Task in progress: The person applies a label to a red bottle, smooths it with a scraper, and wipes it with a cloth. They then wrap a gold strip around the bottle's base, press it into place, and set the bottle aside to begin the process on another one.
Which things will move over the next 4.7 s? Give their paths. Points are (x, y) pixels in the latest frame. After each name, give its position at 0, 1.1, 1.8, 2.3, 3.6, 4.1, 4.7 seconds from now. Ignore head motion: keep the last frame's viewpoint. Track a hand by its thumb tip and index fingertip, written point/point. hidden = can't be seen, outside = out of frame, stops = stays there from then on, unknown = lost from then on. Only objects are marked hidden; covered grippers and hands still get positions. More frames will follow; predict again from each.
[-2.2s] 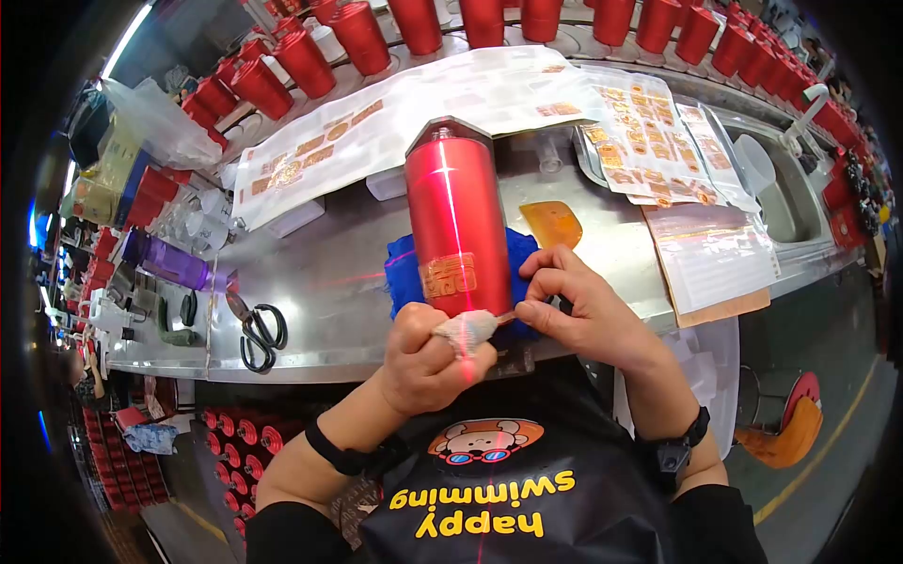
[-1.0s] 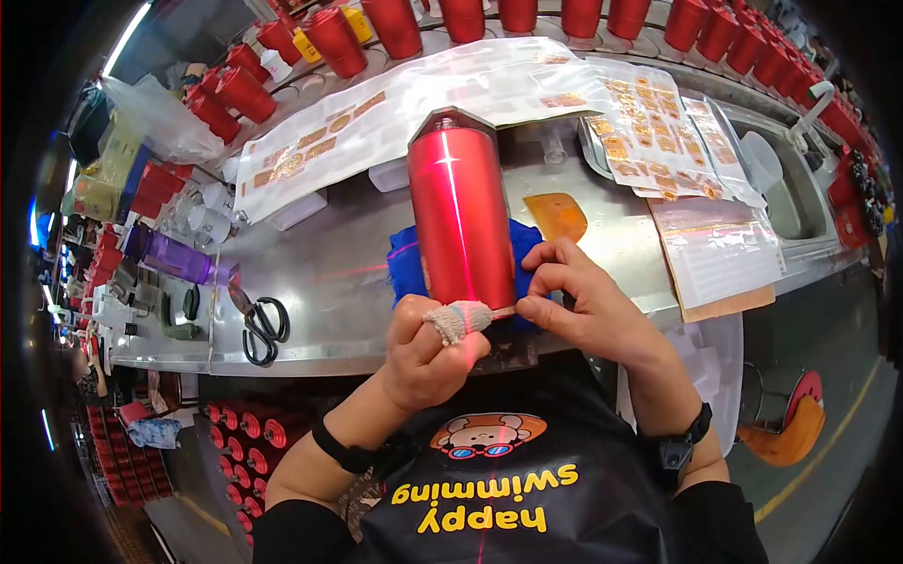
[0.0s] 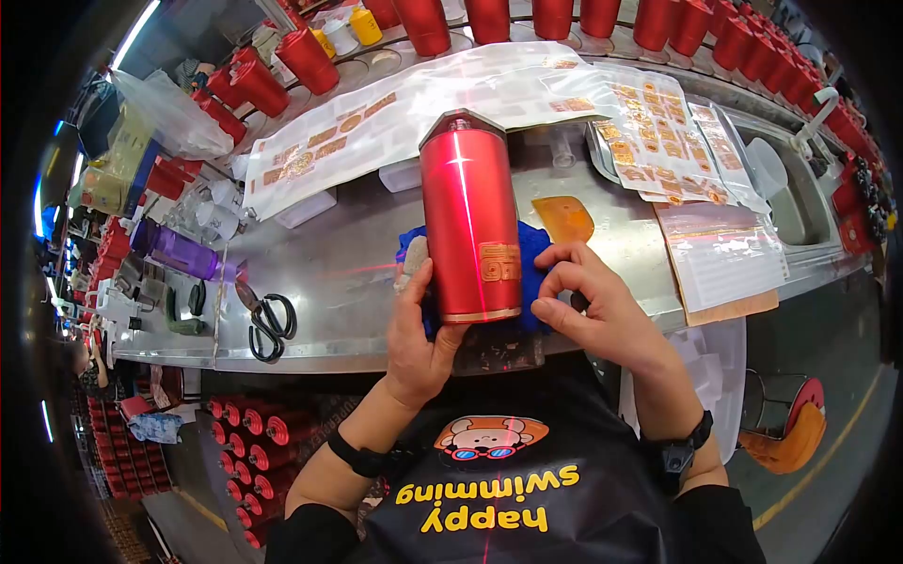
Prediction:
thin gold strip: (484, 316) (467, 316) (469, 316) (474, 317) (468, 317) (505, 312) (472, 317)
left hand: (468, 320)/(423, 263) (490, 308)/(432, 235) (496, 305)/(429, 234) (509, 308)/(428, 232) (492, 303)/(434, 231) (478, 338)/(491, 325) (492, 308)/(465, 254)
right hand: (538, 313)/(546, 300) (545, 319)/(530, 301) (549, 315)/(534, 297) (550, 312)/(534, 295) (547, 316)/(532, 298) (560, 311)/(547, 292) (548, 315)/(534, 300)

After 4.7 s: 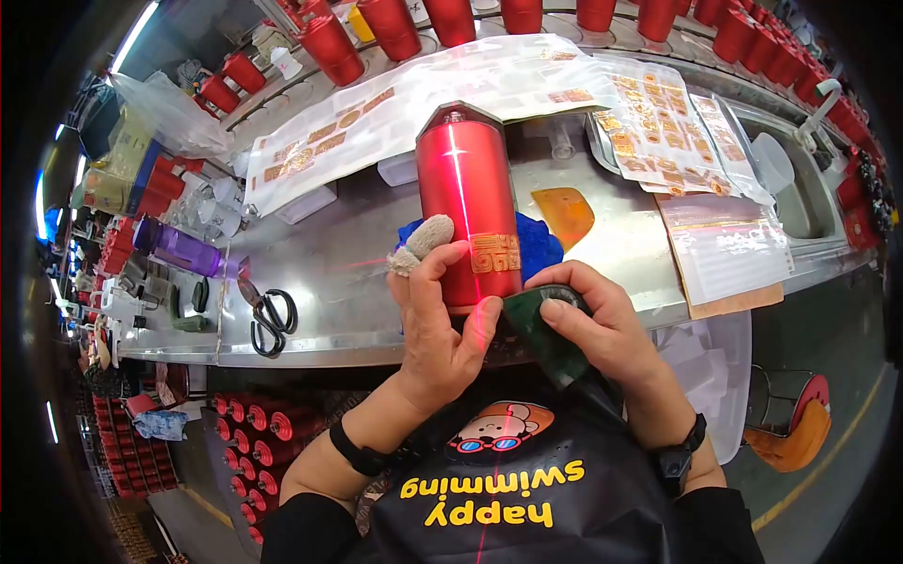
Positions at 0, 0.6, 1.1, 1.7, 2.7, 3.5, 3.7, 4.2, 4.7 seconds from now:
dark green scraper: (549, 331) (550, 334) (549, 331) (552, 331) (563, 318) (492, 326) (494, 325) (506, 320) (510, 322)
thin gold strip: (467, 309) (468, 309) (465, 309) (467, 309) (490, 306) (474, 309) stops
left hand: (488, 300)/(459, 245) (485, 298)/(454, 243) (491, 300)/(452, 243) (490, 300)/(454, 242) (475, 298)/(444, 241) (470, 310)/(435, 245) (464, 300)/(448, 229) (484, 301)/(448, 226) (490, 310)/(428, 226)
right hand: (545, 307)/(531, 291) (544, 310)/(532, 295) (545, 307)/(533, 292) (548, 304)/(535, 287) (555, 314)/(550, 290) (523, 342)/(501, 333) (520, 339)/(504, 333) (532, 331)/(510, 323) (537, 336)/(515, 324)

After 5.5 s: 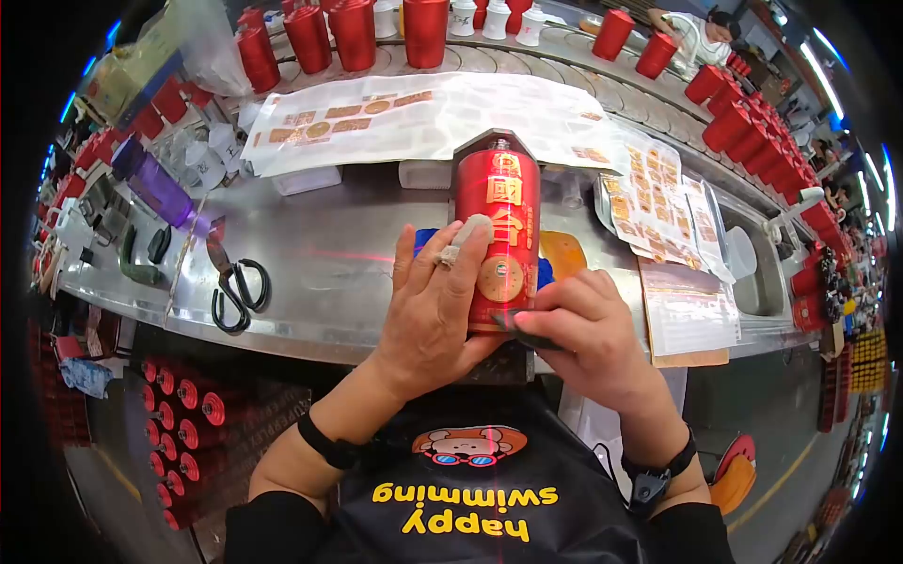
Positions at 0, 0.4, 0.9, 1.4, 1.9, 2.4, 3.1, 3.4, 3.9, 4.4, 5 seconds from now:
dark green scraper: (525, 331) (529, 364) (519, 348) (525, 346) (528, 346) hidden hidden hidden hidden hidden hidden
gold square label decal: hidden hidden hidden hidden hidden hidden hidden hidden (581, 137) (566, 131) (508, 201)
left hand: (505, 328)/(485, 228) (502, 332)/(478, 243) (496, 324)/(471, 244) (489, 327)/(463, 244) (502, 326)/(482, 236) (507, 329)/(474, 240) (482, 328)/(456, 249) (492, 327)/(461, 245) (500, 337)/(470, 246) (510, 333)/(454, 218) (511, 222)/(454, 159)
right hand: (539, 344)/(526, 321) (541, 369)/(534, 359) (534, 358)/(531, 348) (538, 357)/(536, 349) (544, 357)/(537, 347) (680, 298)/(678, 270) (721, 244)/(728, 251) (724, 234)/(731, 234) (570, 119)/(572, 114) (584, 123)/(594, 119) (514, 197)/(530, 190)

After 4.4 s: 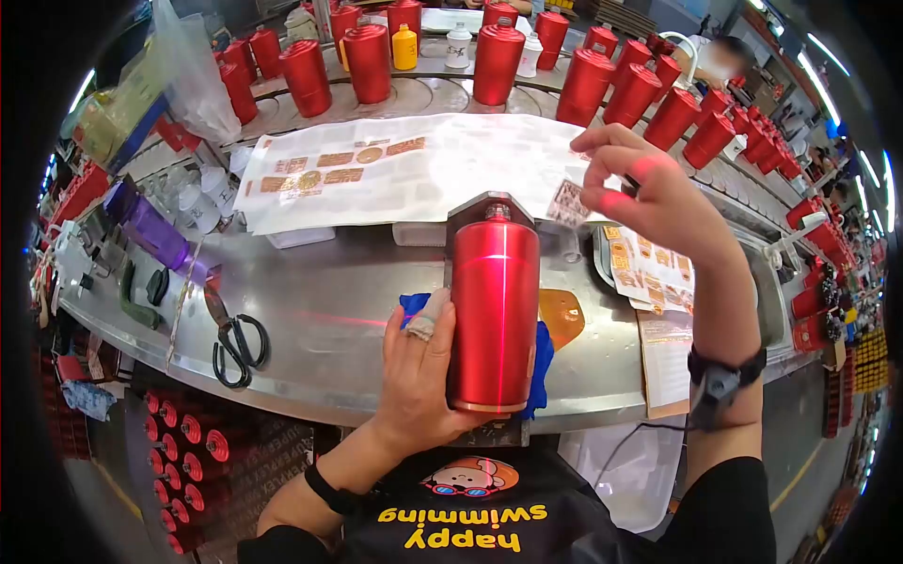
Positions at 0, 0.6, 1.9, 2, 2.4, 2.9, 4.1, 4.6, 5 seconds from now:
dark green scraper: hidden hidden (555, 288) (554, 287) (558, 277) (557, 275) (551, 282) (550, 279) (573, 257)
gold square label decal: (569, 204) (506, 286) stops
left hand: (507, 409)/(450, 304) (508, 308)/(449, 230) (502, 285)/(454, 226) (500, 282)/(452, 227) (502, 288)/(455, 227) (507, 287)/(458, 226) (502, 286)/(457, 224) (495, 267)/(460, 222) (513, 299)/(452, 226)
right hand: (588, 195)/(599, 190) (512, 282)/(529, 274) (513, 288)/(539, 283) (512, 285)/(538, 281) (522, 260)/(541, 269) (517, 261)/(535, 266) (515, 282)/(538, 269) (515, 271)/(536, 266) (555, 261)/(556, 226)

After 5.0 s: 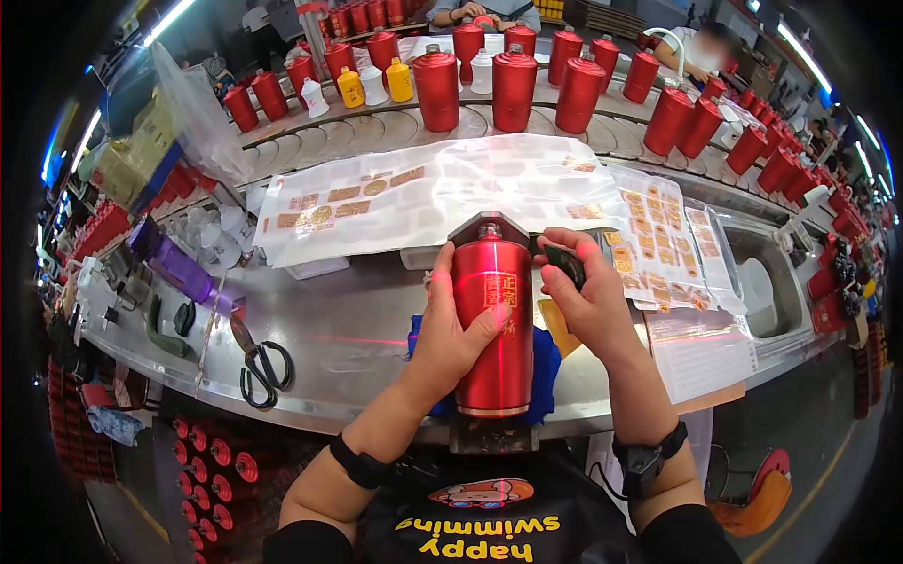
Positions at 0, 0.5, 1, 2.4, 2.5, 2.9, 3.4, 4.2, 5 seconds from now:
dark green scraper: (563, 265) (504, 242) (517, 348) (517, 365) (546, 325) (535, 414) (534, 392) (569, 340) (536, 361)
left hand: (506, 309)/(449, 248) (511, 316)/(448, 250) (503, 413)/(445, 315) (495, 415)/(445, 330) (491, 405)/(446, 327) (488, 405)/(431, 331) (488, 408)/(432, 333) (497, 423)/(477, 357) (485, 318)/(486, 253)
right hand: (546, 271)/(545, 237) (499, 255)/(515, 231) (508, 361)/(505, 340) (512, 372)/(515, 351) (536, 341)/(545, 321) (528, 412)/(524, 386) (529, 391)/(529, 372) (558, 327)/(567, 324) (530, 362)/(532, 343)

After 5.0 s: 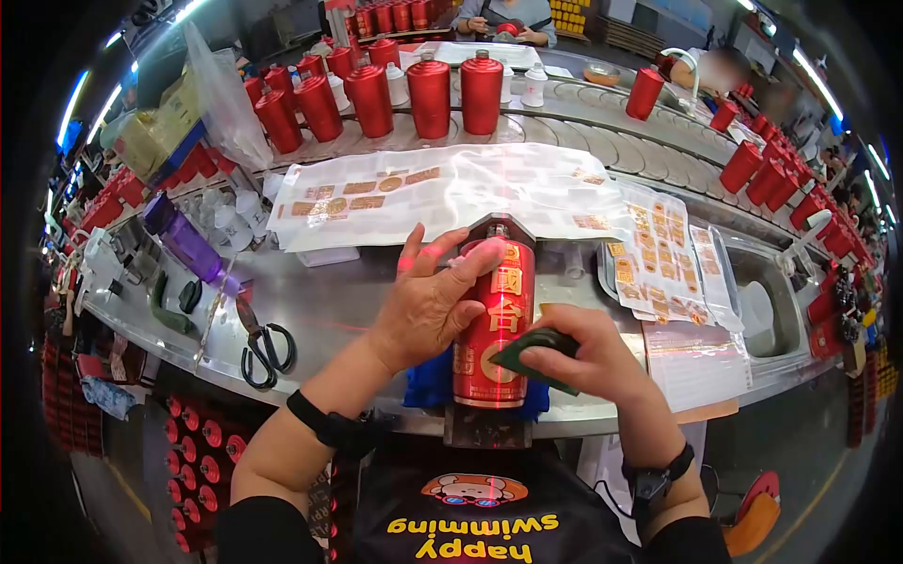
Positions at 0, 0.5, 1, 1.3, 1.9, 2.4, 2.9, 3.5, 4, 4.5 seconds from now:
red bottle: (492, 320) (494, 317) (476, 327) (466, 333) (431, 349) (372, 429) (218, 506) (235, 477) stops
dark green scraper: (535, 355) (508, 323) (463, 446) (465, 453) (516, 405) (560, 434) (448, 396) (499, 322) (536, 314) (508, 338)
thin gold strip: (488, 403) (491, 398) (480, 416) (487, 421) (493, 424) hidden hidden hidden hidden hidden
left hand: (489, 310)/(494, 249) (494, 216)/(510, 235) (469, 222)/(467, 242) (445, 234)/(436, 250) (377, 261)/(378, 280) (348, 372)/(326, 349) (198, 497)/(193, 502) (223, 470)/(219, 481) stops
right hand: (528, 356)/(532, 338) (511, 329)/(514, 314) (494, 454)/(477, 447) (497, 454)/(481, 447) (505, 408)/(510, 392) (559, 443)/(557, 420) (450, 411)/(456, 362) (501, 316)/(505, 291) (541, 303)/(544, 272) (505, 322)/(504, 282)

